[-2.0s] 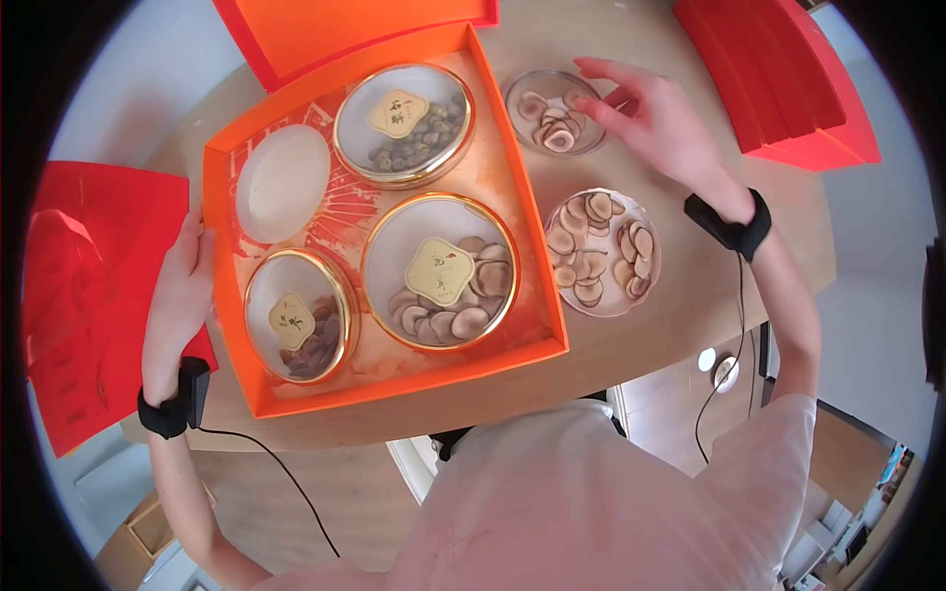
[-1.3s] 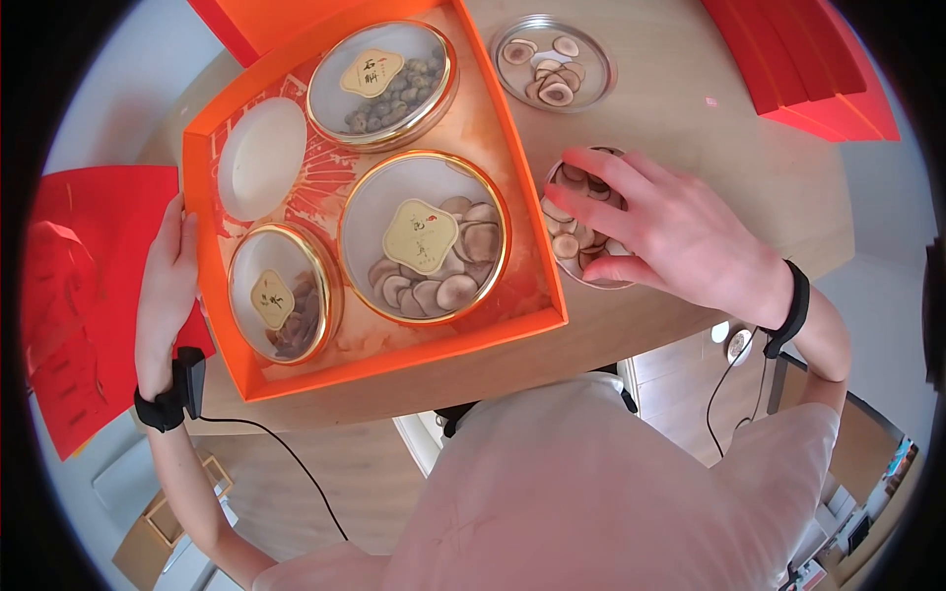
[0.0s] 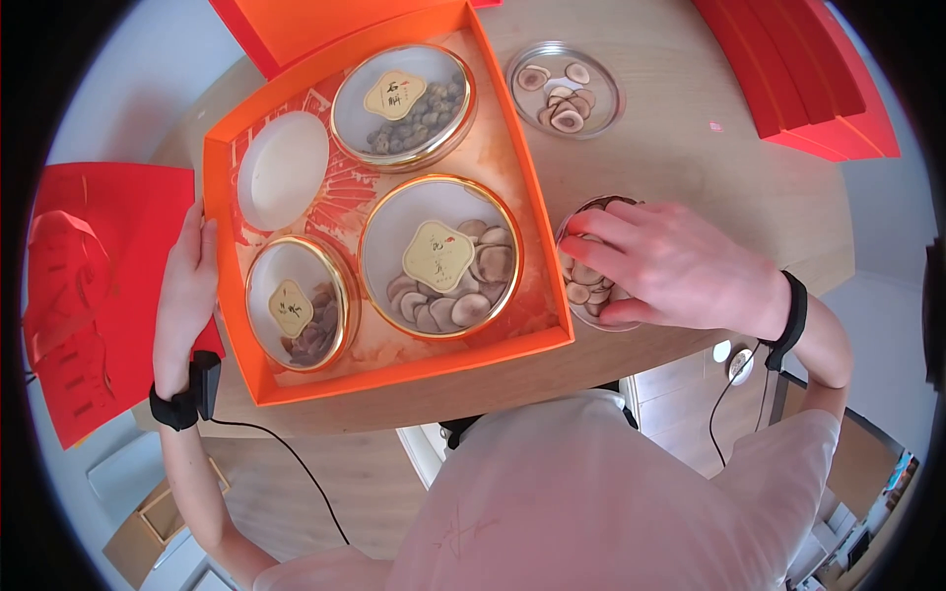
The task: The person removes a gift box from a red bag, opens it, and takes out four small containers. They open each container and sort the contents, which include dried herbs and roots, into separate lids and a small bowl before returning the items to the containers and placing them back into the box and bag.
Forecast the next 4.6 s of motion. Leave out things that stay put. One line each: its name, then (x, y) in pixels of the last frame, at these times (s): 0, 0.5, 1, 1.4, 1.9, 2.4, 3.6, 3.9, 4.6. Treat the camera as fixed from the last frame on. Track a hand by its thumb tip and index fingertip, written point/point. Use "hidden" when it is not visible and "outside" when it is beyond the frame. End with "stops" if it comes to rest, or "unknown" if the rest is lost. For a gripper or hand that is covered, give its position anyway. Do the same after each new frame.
bunch of round dried slices: (587, 278) (597, 261) (607, 246) (614, 235) (564, 86) stops
right hand: (612, 306)/(588, 256) (615, 281)/(603, 268) (615, 273)/(606, 262) (628, 239)/(605, 221) (595, 66)/(581, 61) (638, 258)/(626, 234) (607, 192)/(608, 189) (631, 124)/(621, 109) (657, 292)/(628, 222)

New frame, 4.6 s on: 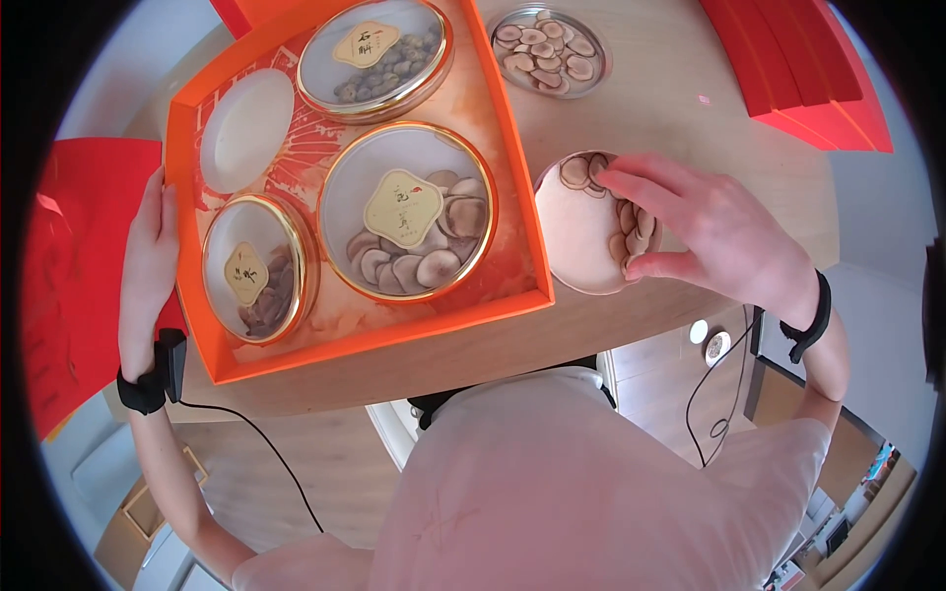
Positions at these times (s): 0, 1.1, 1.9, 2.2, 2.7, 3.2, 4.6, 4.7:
orange gift box: (340, 163) (340, 163) (340, 163) (335, 165) (333, 167) (338, 164) (291, 155) (291, 155)
round silver metal lid: (548, 52) (548, 52) (548, 52) (548, 52) (548, 52) (548, 52) (573, 65) (564, 61)
left hand: (170, 188)/(175, 166) (169, 187)/(172, 166) (169, 188)/(175, 172) (172, 197)/(181, 191) (172, 197)/(179, 187) (172, 197)/(177, 182) (177, 209)/(163, 149) (372, 272)/(381, 203)
right hand: (642, 259)/(612, 182) (640, 197)/(650, 181) (625, 197)/(621, 162) (616, 186)/(612, 162) (624, 174)/(616, 159) (604, 8)/(595, 17) (615, 53)/(623, 47) (598, 55)/(598, 46)

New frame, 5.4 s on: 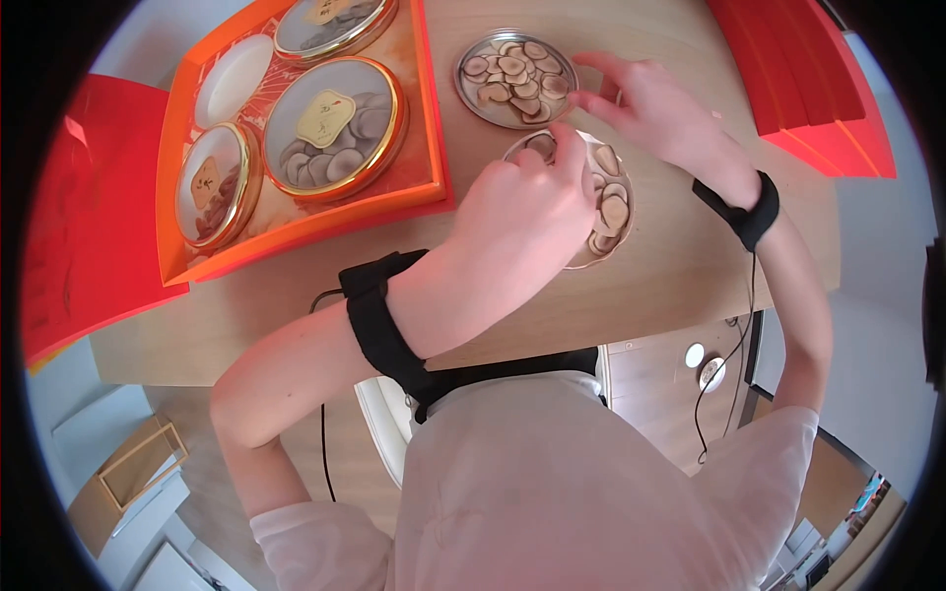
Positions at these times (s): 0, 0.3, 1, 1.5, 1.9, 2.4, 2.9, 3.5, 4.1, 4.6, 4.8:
left hand: (530, 199)/(549, 154) (512, 209)/(527, 178) (518, 195)/(522, 186) (530, 199)/(531, 191) (540, 127)/(525, 128) (529, 202)/(539, 184) (530, 235)/(548, 211) (493, 108)/(498, 85) (537, 267)/(542, 232) (549, 267)/(543, 252) (548, 246)/(535, 237)
right hand: (577, 94)/(580, 60) (581, 92)/(572, 52) (588, 209)/(587, 188) (605, 201)/(598, 189) (598, 202)/(588, 195) (597, 110)/(587, 99) (568, 178)/(556, 160) (563, 178)/(560, 164) (568, 81)/(555, 71) (588, 214)/(585, 192) (602, 233)/(590, 209)

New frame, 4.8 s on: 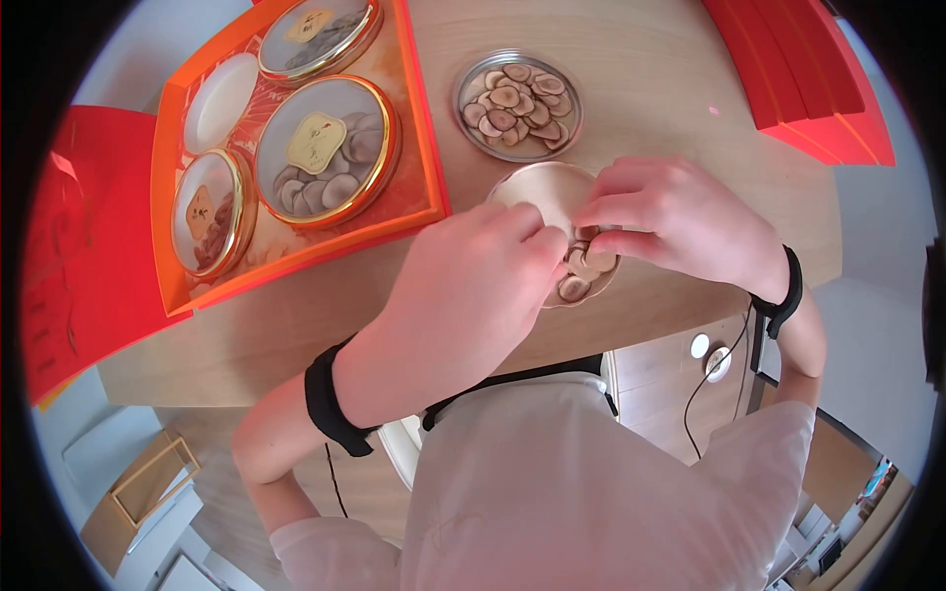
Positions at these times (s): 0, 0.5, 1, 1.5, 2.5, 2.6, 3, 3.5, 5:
left hand: (553, 271)/(540, 263) (538, 129)/(531, 111) (547, 293)/(544, 273) (536, 312)/(544, 299) (549, 198)/(538, 187) (553, 245)/(542, 232) (558, 294)/(568, 269) (557, 284)/(575, 263) (570, 273)/(588, 255)
right hand: (606, 251)/(593, 228) (605, 269)/(592, 241) (610, 239)/(596, 225) (612, 253)/(593, 224) (620, 260)/(611, 248) (624, 246)/(615, 236) (578, 154)/(569, 135) (609, 243)/(597, 219) (609, 190)/(607, 159)

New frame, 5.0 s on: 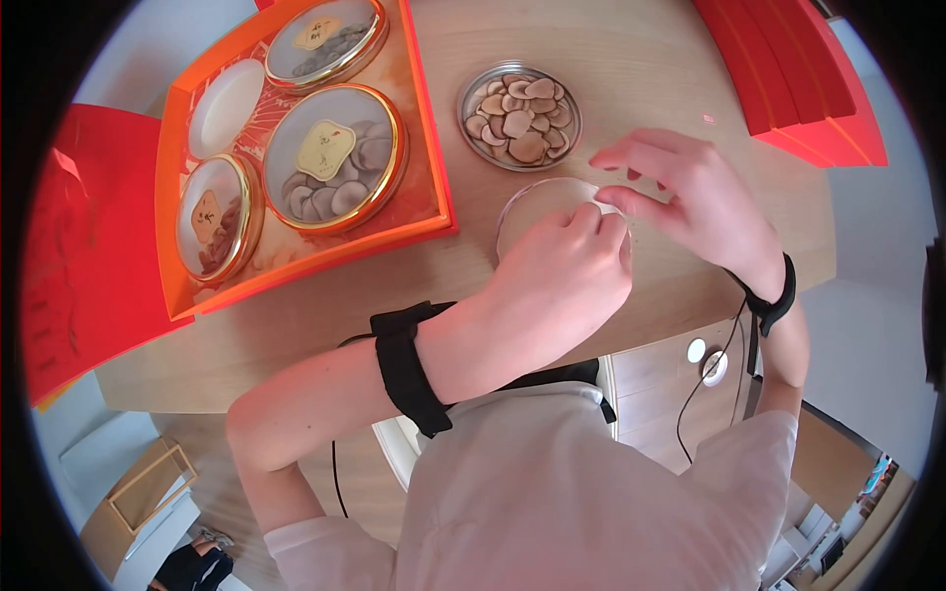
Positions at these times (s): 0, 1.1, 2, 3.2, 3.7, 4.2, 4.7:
round white paper dish: (562, 241) (562, 241) (555, 253) (177, 118) (208, 113) (213, 115) (216, 103)
gold-rimmed container of dark red slices: (217, 219) (217, 219) (217, 219) (192, 224) (204, 212) stops
left hand: (572, 279)/(589, 260) (549, 257)/(539, 250) (269, 163)/(246, 118) (227, 257)/(176, 207) (233, 250)/(187, 197) (231, 251)/(188, 189) (242, 269)/(199, 168)
right hand: (610, 197)/(607, 168) (603, 226)/(599, 209) (564, 323)/(533, 191) (199, 144)/(161, 94) (220, 149)/(191, 93) (215, 155)/(198, 92) (492, 168)/(469, 18)

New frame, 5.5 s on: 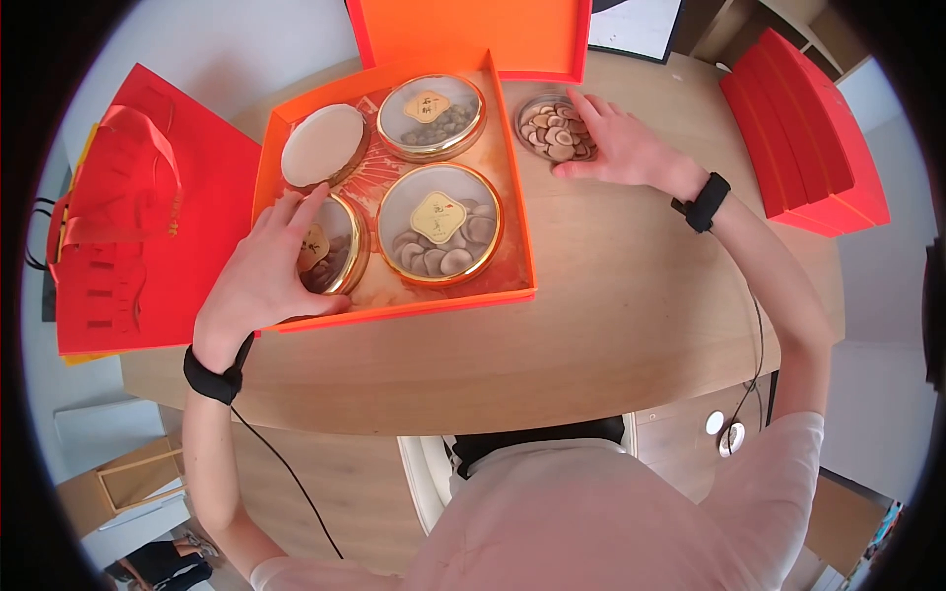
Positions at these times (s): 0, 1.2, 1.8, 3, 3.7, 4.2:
gold-rimmed container of dark red slices: (313, 247) (626, 348) (647, 278) (637, 288) (645, 284) (642, 279)
left hand: (338, 302)/(322, 185) (599, 401)/(669, 309) (638, 336)/(685, 227) (640, 346)/(693, 271) (653, 334)/(699, 269) (660, 329)/(691, 261)
right hand: (560, 173)/(576, 87) (659, 411)/(636, 249) (704, 196)/(609, 211) (673, 225)/(616, 234) (676, 228)/(632, 228) (673, 233)/(630, 233)

